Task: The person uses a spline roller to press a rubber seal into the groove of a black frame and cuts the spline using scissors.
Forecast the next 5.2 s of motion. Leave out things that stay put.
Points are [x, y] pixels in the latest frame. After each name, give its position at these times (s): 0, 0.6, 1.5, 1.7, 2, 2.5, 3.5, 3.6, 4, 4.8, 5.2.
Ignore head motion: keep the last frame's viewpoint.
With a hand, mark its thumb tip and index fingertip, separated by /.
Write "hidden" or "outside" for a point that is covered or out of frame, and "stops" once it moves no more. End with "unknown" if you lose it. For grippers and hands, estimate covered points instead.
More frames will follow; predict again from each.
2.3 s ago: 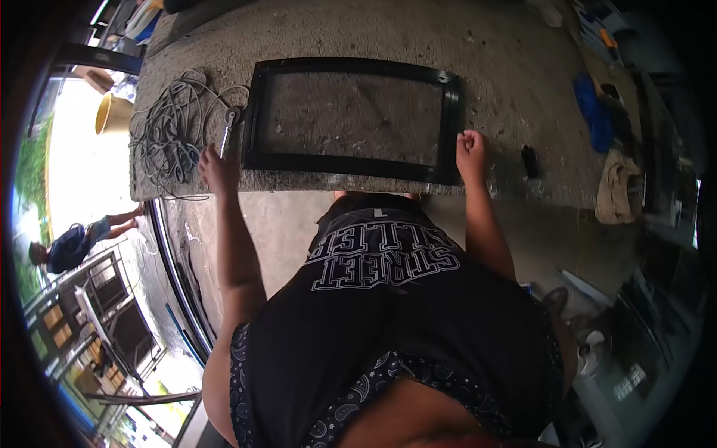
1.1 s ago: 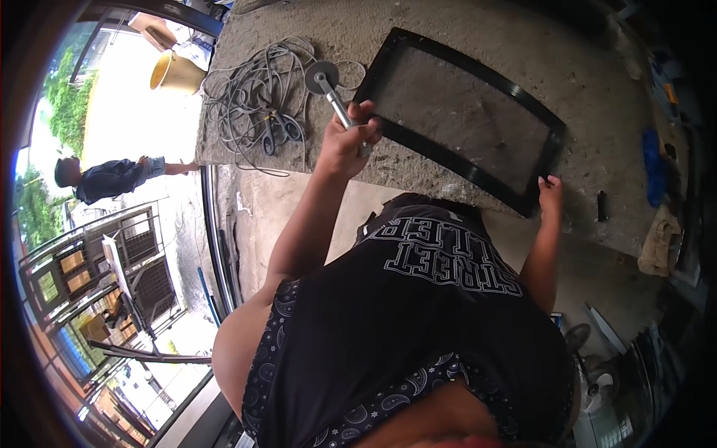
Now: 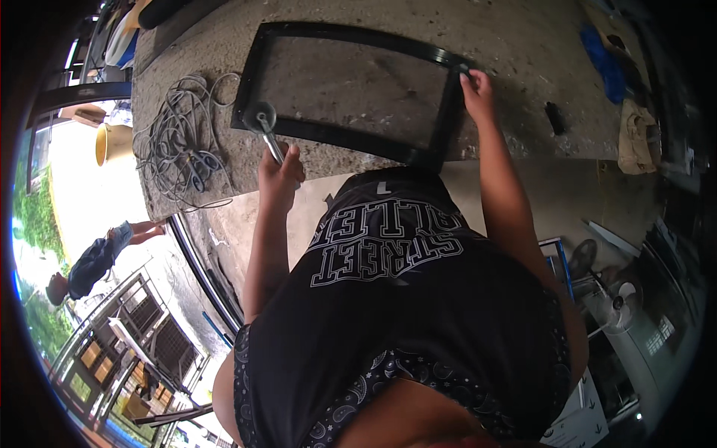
metal spline roller: [271, 139] [388, 158] [393, 158] [380, 156] [383, 149] [400, 150] [408, 159] [410, 157] [414, 161] [418, 122] [419, 107]
left hand: [295, 147]/[290, 155] [401, 173]/[391, 171] [398, 173]/[385, 168] [379, 165]/[373, 150] [376, 153]/[375, 144] [394, 152]/[391, 146] [409, 166]/[400, 172] [412, 163]/[404, 168] [418, 174]/[412, 179] [424, 130]/[412, 136] [423, 115]/[410, 121]
right hand: [460, 76]/[469, 72] [438, 61]/[443, 60] [443, 60]/[449, 61] [443, 60]/[449, 60] [442, 60]/[449, 61] [444, 60]/[451, 61] [443, 60]/[449, 59] [442, 60]/[448, 59] [442, 63]/[448, 63] [438, 60]/[444, 62] [440, 61]/[444, 58]

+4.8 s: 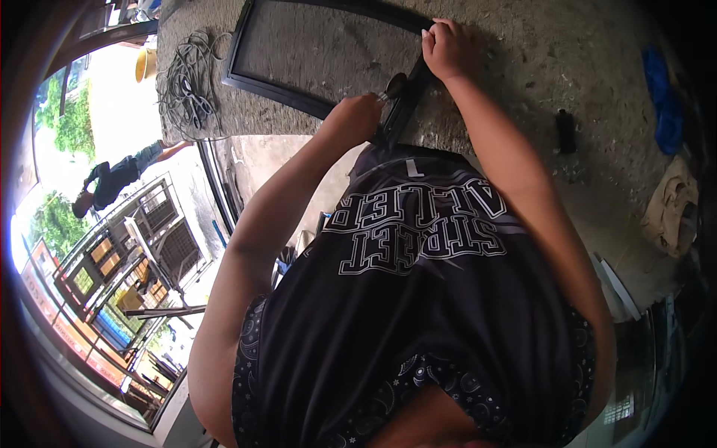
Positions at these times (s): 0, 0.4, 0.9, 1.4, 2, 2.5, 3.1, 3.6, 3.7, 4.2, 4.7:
metal spline roller: [384, 95] [393, 79] [405, 65] [411, 59] [378, 132] [398, 93] [311, 92] [254, 98] [238, 105] [229, 119] [229, 119]
left hand: [381, 106]/[372, 109] [385, 90]/[374, 93] [396, 74]/[385, 77] [403, 71]/[389, 71] [373, 139]/[359, 144] [381, 108]/[377, 107] [419, 65]/[415, 65] [272, 97]/[270, 96] [255, 104]/[252, 103] [233, 92]/[227, 95] [223, 87]/[223, 86]
right hand: [425, 30]/[434, 33] [425, 32]/[432, 28] [432, 63]/[462, 46] [430, 66]/[453, 43] [436, 61]/[452, 43] [438, 62]/[447, 44] [431, 61]/[439, 44] [445, 67]/[456, 51] [428, 102]/[438, 70] [413, 138]/[419, 99] [432, 145]/[423, 110]

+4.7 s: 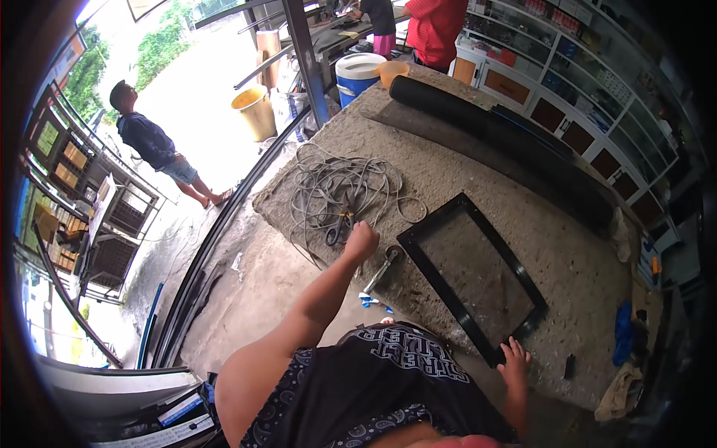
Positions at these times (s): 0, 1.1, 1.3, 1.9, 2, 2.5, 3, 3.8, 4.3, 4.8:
tangled gray rubber spline: [345, 197] [345, 204] [349, 211] [356, 213] [362, 212] [364, 215] [361, 220] [365, 221] [378, 215] [414, 236]
dark-handled scissors: [342, 222] [342, 222] [342, 222] [359, 232] [364, 231] [343, 172] [354, 180] [343, 180] [337, 181] [337, 181]
left hand: [370, 232]/[365, 230] [409, 325]/[410, 320] [419, 329]/[429, 316] [361, 249]/[352, 243] [359, 248]/[353, 245] [341, 192]/[329, 182] [352, 188]/[350, 195] [326, 99]/[334, 83] [431, 326]/[428, 318] [453, 304]/[457, 300]
right hand: [496, 369]/[505, 345] [561, 225]/[551, 236] [578, 231]/[570, 240] [589, 291]/[580, 291] [590, 302]/[581, 303] [576, 325]/[565, 330] [451, 247]/[448, 259] [456, 321]/[453, 336] [587, 287]/[578, 294] [543, 233]/[550, 222]

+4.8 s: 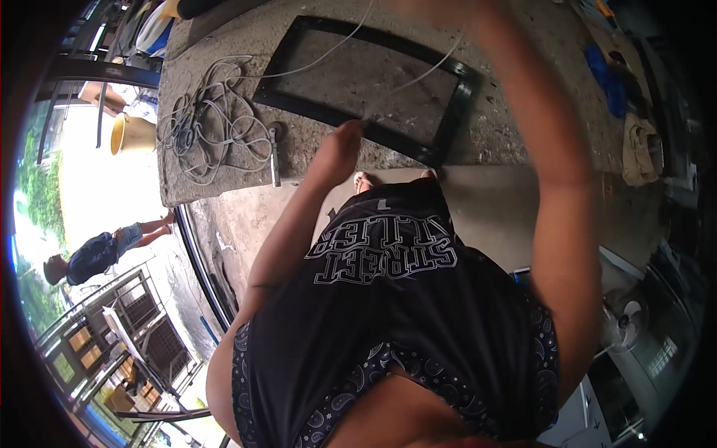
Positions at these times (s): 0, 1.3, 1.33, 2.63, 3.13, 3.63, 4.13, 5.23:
metal spline roller: [274, 152] [408, 151] [408, 150] [446, 151] [438, 151] [437, 153] [441, 150] [451, 127]
tangled gray rubber spline: [217, 125] [258, 106] [257, 107] [256, 104] [238, 111] [243, 110] [255, 102] [287, 82]
left hand: [357, 136]/[363, 128] [387, 168]/[392, 169] [388, 167]/[393, 168] [427, 167]/[416, 174] [424, 175]/[414, 178] [425, 178]/[419, 178] [427, 175]/[417, 178] [437, 152]/[427, 152]
right hand: outside [431, 138]/[426, 146] [431, 138]/[427, 146] [435, 137]/[427, 143] [466, 111]/[476, 126] [456, 65]/[454, 71] [454, 62]/[459, 67] [457, 60]/[461, 64]

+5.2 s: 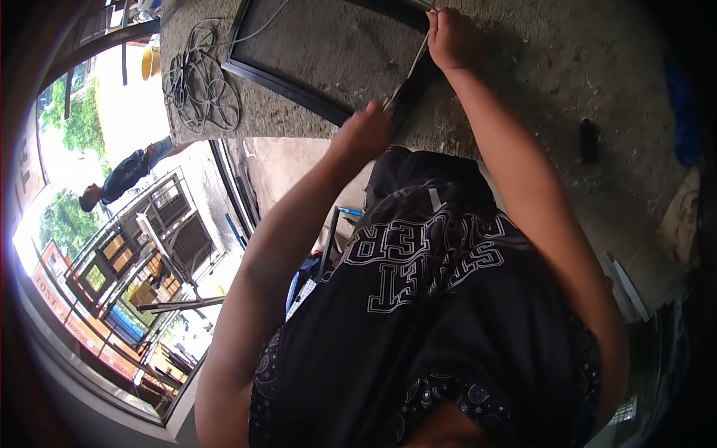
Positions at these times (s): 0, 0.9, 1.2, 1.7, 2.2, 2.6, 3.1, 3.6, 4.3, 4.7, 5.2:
metal spline roller: [387, 106] [401, 76] [412, 61] [415, 53] [419, 50] [420, 54] [422, 47] [402, 76] [334, 131] [292, 139] [239, 145]
tangled gray rubber spline: [202, 85] [201, 86] [199, 88] [203, 86] [200, 89] [198, 87] [202, 80] [192, 96] [198, 87] [178, 116] [145, 152]
left hand: [390, 123]/[382, 120] [399, 93]/[393, 88] [406, 83]/[401, 79] [404, 78]/[401, 71] [407, 69]/[402, 64] [402, 76]/[401, 73] [409, 71]/[404, 66] [402, 92]/[395, 95] [341, 143]/[340, 145] [300, 145]/[304, 147] [243, 147]/[249, 146]
right hand: [432, 10]/[441, 14] [434, 9]/[435, 5] [435, 10]/[437, 7] [456, 34]/[447, 34] [442, 36]/[438, 43] [426, 94]/[440, 98] [412, 100]/[435, 92] [473, 59]/[475, 74] [584, 1]/outside unknown

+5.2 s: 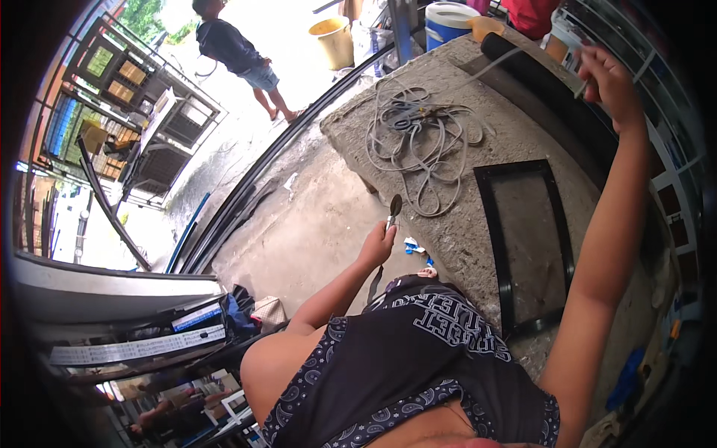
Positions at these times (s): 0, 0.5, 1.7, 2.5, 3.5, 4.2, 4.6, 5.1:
black rectangular screen frame: [527, 246] [527, 246] [542, 247] [546, 255] [543, 263] [553, 272] [551, 281] [539, 281]
metal spline roller: [391, 220] [402, 232] [407, 211] [417, 213] [425, 216] [425, 210] stops
left hand: [396, 228]/[393, 230] [404, 238]/[400, 242] [410, 216]/[407, 222] [419, 223]/[417, 224] [426, 223]/[422, 224] unknown
right hand: [590, 51]/[579, 46] [493, 150]/[501, 132] [529, 302]/[530, 285] [543, 295]/[561, 304] [530, 299]/[542, 299] [510, 300]/[532, 289] [503, 298]/[525, 297] [501, 314]/[522, 314]

